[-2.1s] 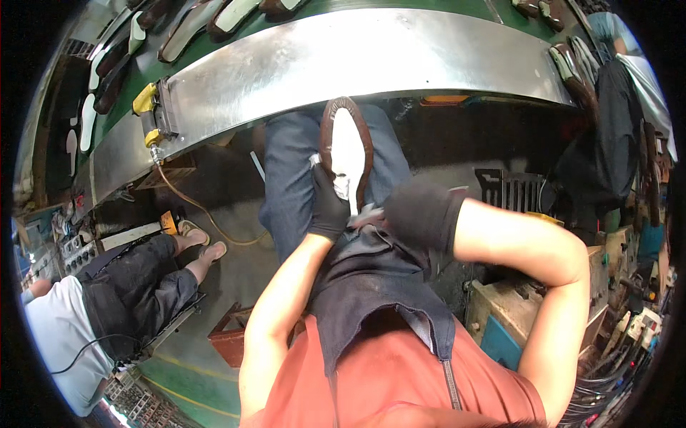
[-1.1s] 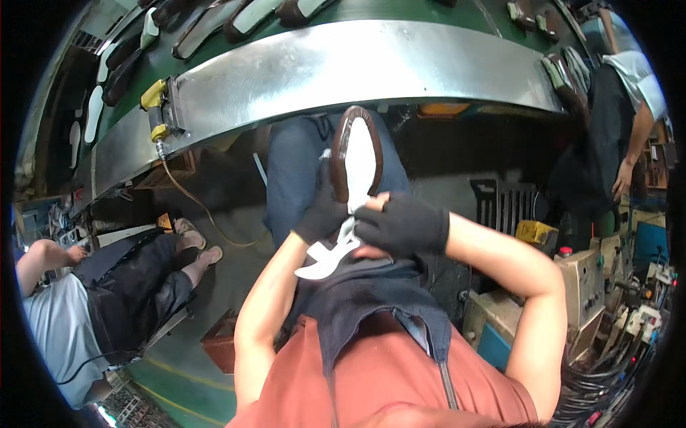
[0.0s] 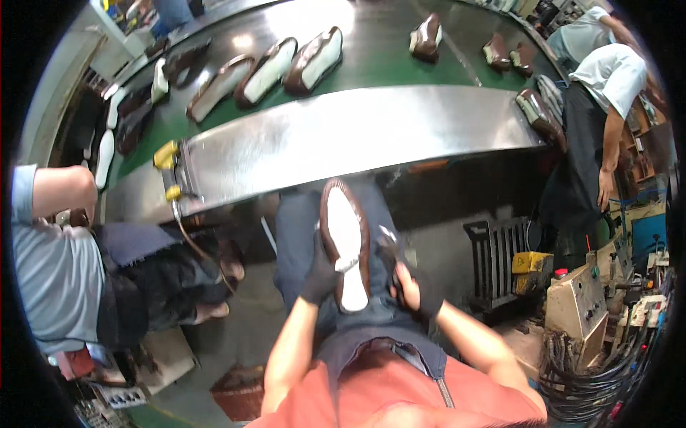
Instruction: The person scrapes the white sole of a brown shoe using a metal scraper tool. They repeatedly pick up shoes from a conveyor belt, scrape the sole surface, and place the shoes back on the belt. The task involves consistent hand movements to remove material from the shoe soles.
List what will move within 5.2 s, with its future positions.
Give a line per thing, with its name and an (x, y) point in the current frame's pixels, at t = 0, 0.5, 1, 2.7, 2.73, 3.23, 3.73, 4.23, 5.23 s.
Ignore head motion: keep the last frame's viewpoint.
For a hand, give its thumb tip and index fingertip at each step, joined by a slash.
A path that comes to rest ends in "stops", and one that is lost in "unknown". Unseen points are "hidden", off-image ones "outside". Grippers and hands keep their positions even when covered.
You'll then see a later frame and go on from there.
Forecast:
metal scraper tool (pincers): (391, 251) (378, 223) (374, 223) hidden hidden (373, 325) (359, 227) (352, 243) (374, 279)
brown shoe with white sole: (345, 242) (373, 67) (407, 36) stops
brown shoe with white sole: (314, 61) (314, 61) (318, 65) (344, 291) (346, 296) (352, 287) (346, 247) (341, 241) (344, 248)
left hand: (357, 258)/(331, 224) (377, 92)/(374, 75) (318, 88)/(297, 76) (317, 267)/(342, 249) (315, 265)/(342, 248) (325, 253)/(346, 245) (338, 252)/(322, 235) (358, 266)/(329, 244) (333, 271)/(340, 263)
right hand: (395, 267)/(390, 287) (384, 222)/(372, 236) (378, 217)/(372, 236) (366, 328)/(355, 318) (369, 331)/(359, 320) (372, 315)/(369, 305) (363, 222)/(360, 245) (361, 251)/(378, 245) (384, 282)/(395, 298)

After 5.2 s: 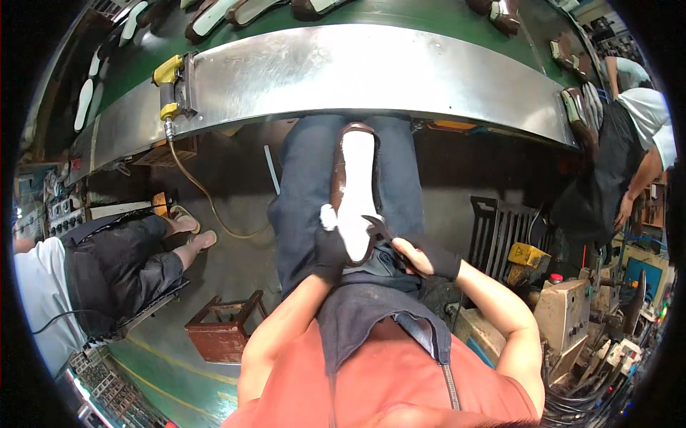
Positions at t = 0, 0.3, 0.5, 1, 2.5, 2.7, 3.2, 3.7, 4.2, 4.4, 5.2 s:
metal scraper tool (pincers): (383, 233) (325, 217) (374, 201) (379, 202) (382, 211) (374, 201) (348, 245) (409, 193) (400, 218) (367, 186) (396, 204)
brown shoe with white sole: (356, 193) (359, 182) (355, 191) (361, 192) (376, 178) (353, 165) (346, 164) (368, 170) (368, 176) (368, 170) (378, 123)
left hand: (340, 216)/(348, 208) (352, 221)/(351, 213) (340, 222)/(345, 211) (344, 229)/(354, 225) (371, 225)/(354, 190) (348, 195)/(346, 178) (345, 172)/(335, 152) (370, 169)/(353, 147) (359, 153)/(355, 144) (371, 178)/(363, 157) (382, 104)/(386, 96)
right hand: (394, 240)/(400, 259) (361, 231)/(372, 227) (382, 215)/(387, 216) (391, 218)/(399, 220) (399, 219)/(414, 220) (391, 211)/(405, 204) (375, 248)/(394, 239) (426, 217)/(437, 219) (413, 232)/(424, 233) (397, 212)/(406, 205) (398, 215)/(393, 229)

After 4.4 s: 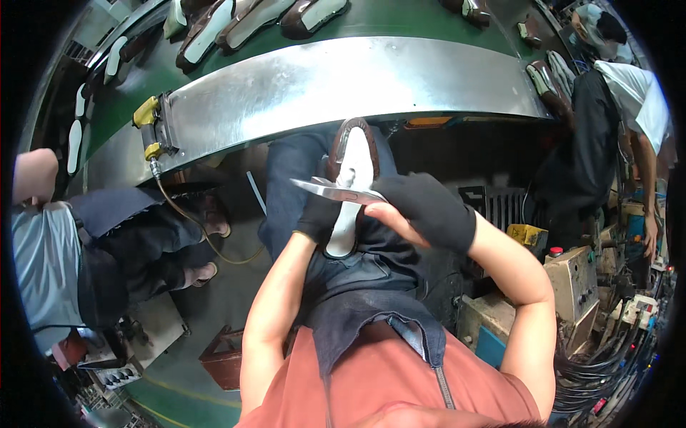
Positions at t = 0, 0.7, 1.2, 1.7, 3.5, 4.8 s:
metal scraper tool (pincers): (341, 193) (381, 207) (371, 188) (361, 168) hidden (354, 198)
brown shoe with white sole: (349, 180) (352, 131) outside stops
brown shoe with white sole: (314, 16) (314, 16) (320, 20) (315, 56) (357, 269) (345, 197)
left hand: (351, 186)/(341, 167) (349, 114)/(353, 106) (324, 28)/(317, 8) (299, 63)/(294, 57) (327, 261)/(350, 223) (353, 223)/(324, 194)
right hand: (372, 212)/(382, 205) (384, 217)/(382, 232) (365, 153)/(361, 148) (366, 178)/(365, 196) (367, 305)/(364, 289) (368, 207)/(387, 203)

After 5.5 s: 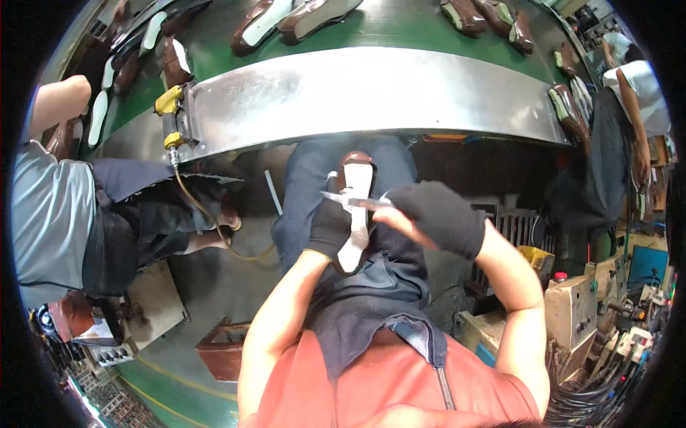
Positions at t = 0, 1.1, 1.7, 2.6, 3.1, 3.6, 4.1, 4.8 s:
metal scraper tool (pincers): (356, 201) (387, 240) (370, 252) (388, 204) (431, 223) (377, 233) (389, 223) (385, 211)
brown shoe with white sole: (355, 211) (362, 210) (360, 208) (358, 217) (375, 222) (369, 201) (365, 192) (378, 203)
left hand: (361, 206)/(349, 179) (354, 241)/(359, 235) (352, 241)/(359, 231) (353, 266)/(339, 232) (358, 234)/(354, 214) (368, 247)/(350, 217) (358, 215)/(337, 189) (379, 231)/(356, 187)
right hand: (385, 221)/(394, 213) (397, 254)/(401, 264) (386, 265)/(392, 271) (406, 224)/(410, 228) (442, 241)/(438, 257) (388, 243)/(405, 236) (406, 235)/(421, 233) (400, 225)/(410, 228)

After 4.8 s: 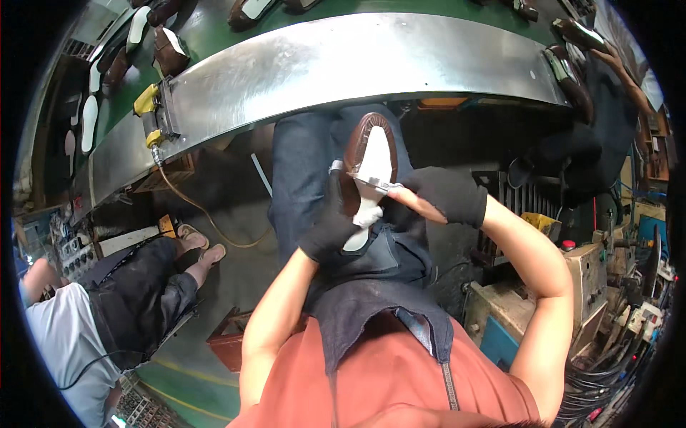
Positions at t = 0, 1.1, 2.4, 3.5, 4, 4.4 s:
metal scraper tool (pincers): (375, 185) (374, 208) (356, 231) (385, 149) (378, 160) (394, 178)
brown shoe with white sole: (368, 177) (354, 180) (363, 183) outside stops
brown shoe with white sole: hidden outside outside outside (332, 7) (287, 212)
left hand: (372, 207)/(342, 162) (325, 159)/(346, 160) (370, 223)/(340, 172) outside (301, 33)/(298, 31) (263, 214)/(241, 175)
right hand: (392, 199)/(404, 200) (392, 227)/(402, 224) (376, 238)/(391, 223) (392, 144)/(390, 139) (383, 163)/(369, 182) (399, 190)/(384, 199)

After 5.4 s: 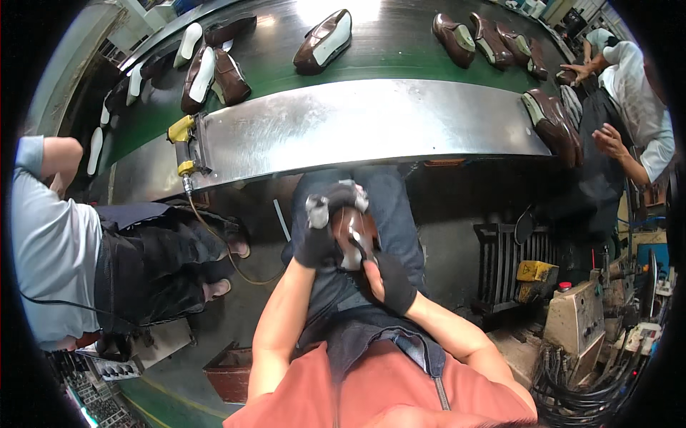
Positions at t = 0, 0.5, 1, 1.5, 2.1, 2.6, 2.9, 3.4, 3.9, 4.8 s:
metal scraper tool (pincers): (361, 248) (385, 334) (382, 336) (378, 297) (372, 238) (389, 212) (372, 238) (357, 231) (393, 259) (381, 263)
brown shoe with white sole: (353, 232) (356, 290) (349, 284) (348, 277) (357, 226) (366, 237) (363, 236) (362, 239) (369, 235) (369, 232)
left hand: (327, 209)/(357, 209) (342, 284)/(358, 259) (358, 295)/(350, 271) (373, 302)/(346, 260) (341, 241)/(339, 223) (360, 254)/(343, 232) (352, 254)/(346, 229) (359, 239)/(347, 219) (357, 259)/(366, 258) (379, 281)/(366, 256)
right hand: (367, 262)/(364, 268) (387, 337)/(390, 319) (387, 341)/(391, 325) (384, 333)/(382, 312) (379, 272)/(383, 276) (400, 226)/(405, 235) (386, 246)/(403, 248) (389, 243)/(403, 236) (403, 270)/(410, 283) (391, 276)/(398, 279)

